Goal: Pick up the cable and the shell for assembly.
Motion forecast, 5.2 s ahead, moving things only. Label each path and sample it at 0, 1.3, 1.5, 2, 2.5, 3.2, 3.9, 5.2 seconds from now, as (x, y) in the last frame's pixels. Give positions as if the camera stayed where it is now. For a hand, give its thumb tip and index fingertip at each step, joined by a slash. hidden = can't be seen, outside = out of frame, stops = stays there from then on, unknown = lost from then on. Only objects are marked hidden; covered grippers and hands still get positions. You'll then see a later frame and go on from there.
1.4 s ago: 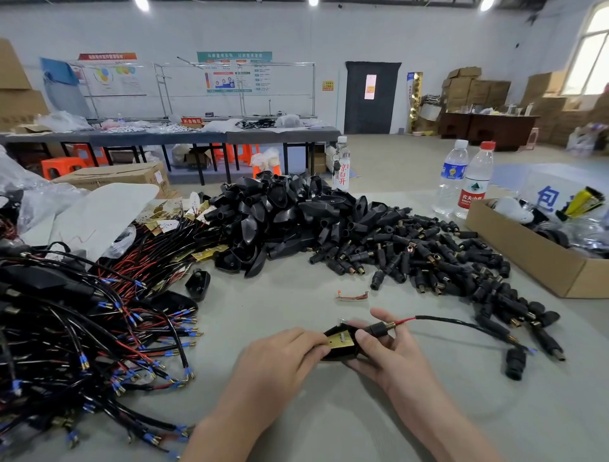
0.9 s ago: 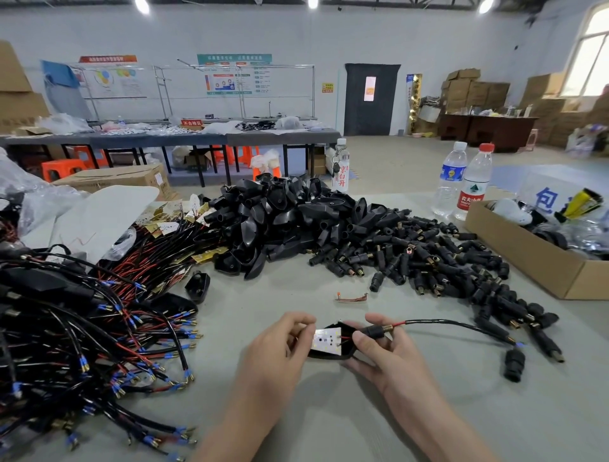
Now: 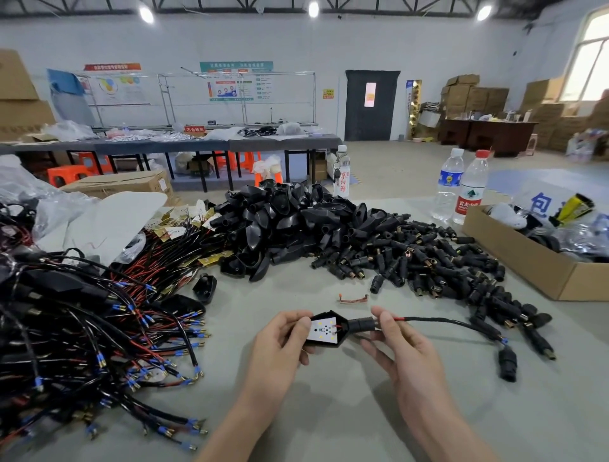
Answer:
red and black cable with LED board: hidden hidden hidden hidden hidden (195, 262) (198, 267) (263, 325)
left hand: (304, 320)/(313, 319) (6, 231)/(3, 237) (91, 230)/(63, 212) (176, 258)/(169, 252) (185, 226)/(188, 228) (188, 253)/(198, 249) (207, 252)/(208, 256) (271, 288)/(286, 304)
right hand: (381, 316)/(369, 311) (255, 283)/(244, 270) (279, 284)/(270, 272) (298, 271)/(294, 263) (297, 274)/(291, 266) (297, 274)/(291, 266) (299, 281)/(289, 273) (269, 278)/(259, 287)

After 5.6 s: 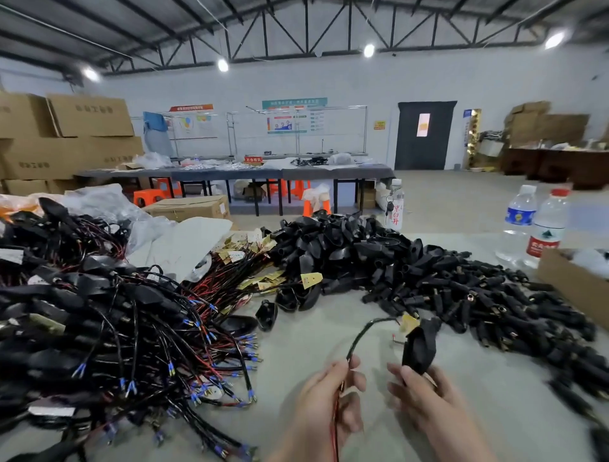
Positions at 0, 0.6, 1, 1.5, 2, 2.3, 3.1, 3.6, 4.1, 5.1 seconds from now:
red and black cable with LED board: (349, 356) (312, 355) (317, 361) (327, 362) (331, 366) (331, 368) (354, 360) (393, 358) (394, 361) (412, 364)
black plastic lamp shell: (421, 345) (409, 381) (411, 376) (411, 375) (375, 384) (369, 385) (369, 365) (345, 360) (357, 364) (360, 375)
left hand: (347, 362)/(361, 364) (333, 354)/(336, 349) (342, 363)/(346, 358) (356, 365)/(359, 362) (357, 373)/(362, 366) (357, 377)/(362, 369) (351, 371)/(353, 359) (330, 371)/(328, 363) (334, 359)/(334, 353) (329, 362)/(336, 355)
right hand: (400, 368)/(399, 361) (418, 354)/(397, 353) (424, 363)/(396, 355) (425, 363)/(406, 356) (387, 373)/(383, 356) (391, 364)/(369, 363) (415, 363)/(399, 357) (453, 362)/(435, 354) (404, 364)/(397, 358) (400, 366)/(397, 355)

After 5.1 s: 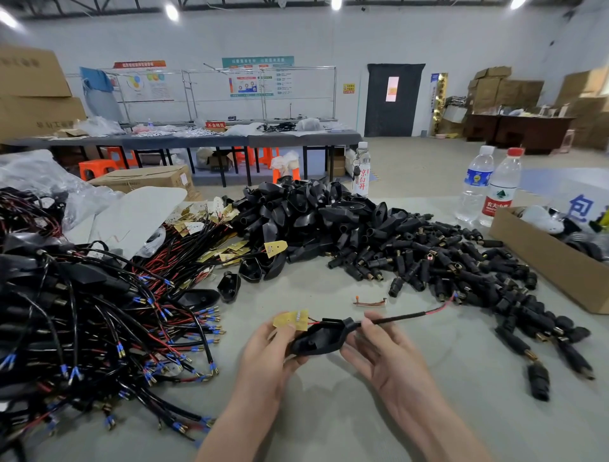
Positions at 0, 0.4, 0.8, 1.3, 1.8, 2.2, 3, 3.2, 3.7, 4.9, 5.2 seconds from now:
red and black cable with LED board: (373, 322) (392, 327) (409, 329) (415, 329) (413, 333) (412, 335) (369, 315) (370, 318) (370, 313) (370, 313) (365, 314)
black plastic lamp shell: (323, 337) (328, 338) (331, 332) (326, 335) (312, 335) (309, 335) (272, 328) (273, 330) (276, 329) (274, 326) (270, 328)
left hand: (292, 328)/(299, 320) (301, 332)/(307, 325) (290, 324)/(306, 320) (308, 334)/(315, 327) (309, 333)/(311, 323) (310, 333)/(307, 321) (271, 320)/(266, 306) (270, 322)/(267, 304) (279, 324)/(273, 312) (272, 322)/(268, 309) (268, 322)/(264, 311)
right hand: (361, 325)/(358, 315) (362, 328)/(365, 320) (363, 330)/(370, 321) (360, 326)/(363, 316) (349, 331)/(341, 324) (349, 328)/(340, 320) (423, 309)/(415, 307) (425, 308)/(417, 307) (428, 303)/(420, 296) (434, 302)/(423, 296) (424, 306)/(414, 298)

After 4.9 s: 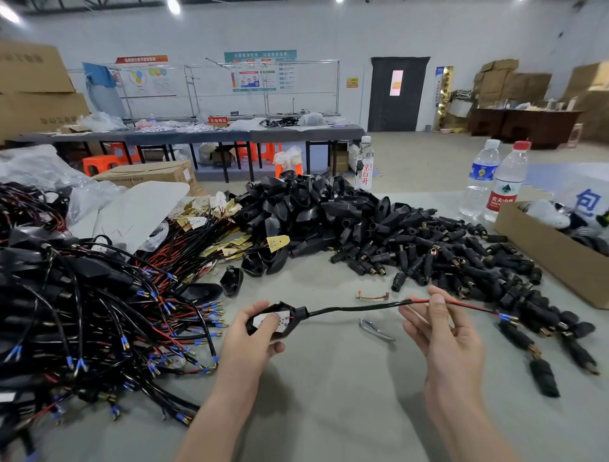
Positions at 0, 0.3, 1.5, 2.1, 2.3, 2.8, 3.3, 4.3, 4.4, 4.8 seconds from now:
red and black cable with LED board: (373, 307) (368, 309) (295, 357) (294, 356) (294, 355) (292, 352) (287, 345) (299, 358) (301, 357) (305, 359)
black plastic lamp shell: (277, 320) (273, 322) (224, 334) (221, 331) (220, 330) (224, 329) (230, 326) stops
black rubber threaded stem: (544, 377) (544, 377) (544, 377) (398, 331) (387, 328) (389, 323) (386, 324) (388, 324) (389, 324) (382, 326)
left hand: (275, 316)/(270, 303) (271, 316)/(267, 305) (322, 332)/(318, 335) (324, 331)/(316, 338) (325, 332)/(314, 338) (321, 324)/(311, 336) (314, 327)/(289, 344) (325, 341)/(307, 359) (327, 341)/(307, 359) (338, 343)/(324, 352)
right hand: (437, 297)/(427, 290) (427, 300)/(417, 293) (474, 332)/(469, 307) (407, 322)/(403, 310) (397, 319)/(389, 311) (395, 314)/(389, 307) (391, 316)/(386, 309) (395, 315)/(392, 309) (396, 316)/(394, 309) (385, 318)/(383, 310)

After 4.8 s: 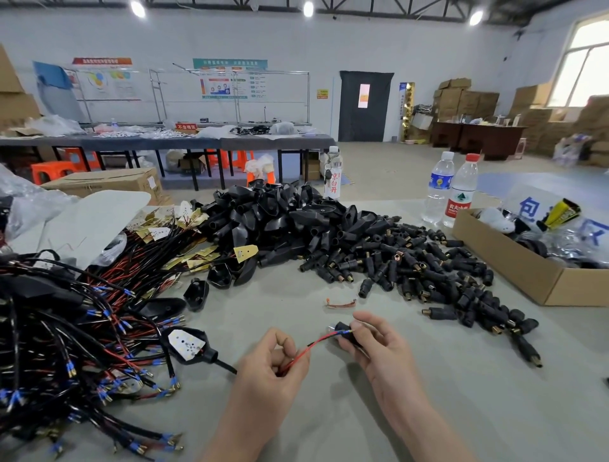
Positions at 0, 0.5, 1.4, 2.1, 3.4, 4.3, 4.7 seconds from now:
red and black cable with LED board: (271, 372) (262, 369) (255, 367) (257, 369) (274, 371) (270, 362) (272, 365)
black rubber threaded stem: (348, 333) (347, 333) (349, 333) (331, 345) (340, 338) stops
left hand: (305, 354)/(290, 364) (296, 342)/(298, 342) (283, 337)/(284, 336) (281, 337)/(289, 352) (327, 365)/(329, 371) (286, 338)/(292, 356) (293, 341)/(295, 360)
right hand: (352, 325)/(349, 318) (351, 326)/(347, 316) (354, 324)/(352, 314) (340, 339)/(328, 323) (359, 330)/(344, 311) (362, 328)/(349, 307) (361, 328)/(348, 308)

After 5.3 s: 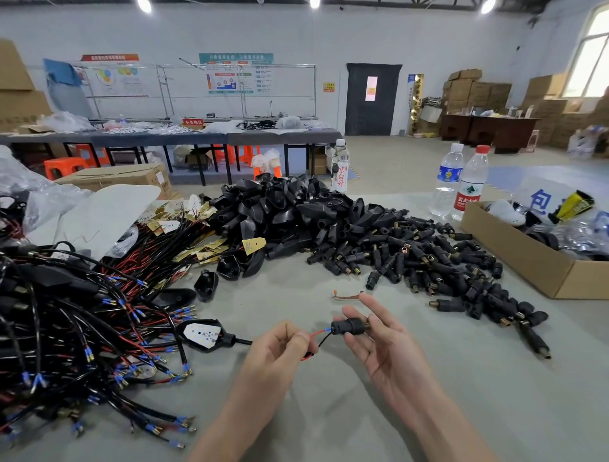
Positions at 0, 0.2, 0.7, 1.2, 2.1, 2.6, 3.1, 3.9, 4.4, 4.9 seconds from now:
black rubber threaded stem: (348, 327) (346, 327) (344, 328) (342, 330) (341, 328) (330, 334) (330, 329) (322, 339) (319, 338) (326, 330)
left hand: (302, 332)/(312, 353) (305, 332)/(313, 352) (303, 328)/(300, 352) (309, 333)/(308, 350) (314, 338)/(312, 344) (307, 337)/(303, 336) (312, 336)/(304, 329) (328, 354)/(321, 333) (318, 343)/(317, 333) (310, 338)/(312, 326)
right hand: (365, 318)/(352, 299) (364, 318)/(350, 300) (362, 319)/(346, 302) (361, 317)/(344, 303) (361, 317)/(345, 305) (355, 326)/(340, 318) (354, 325)/(343, 316) (348, 320)/(337, 316) (367, 307)/(355, 314) (358, 319)/(350, 313)

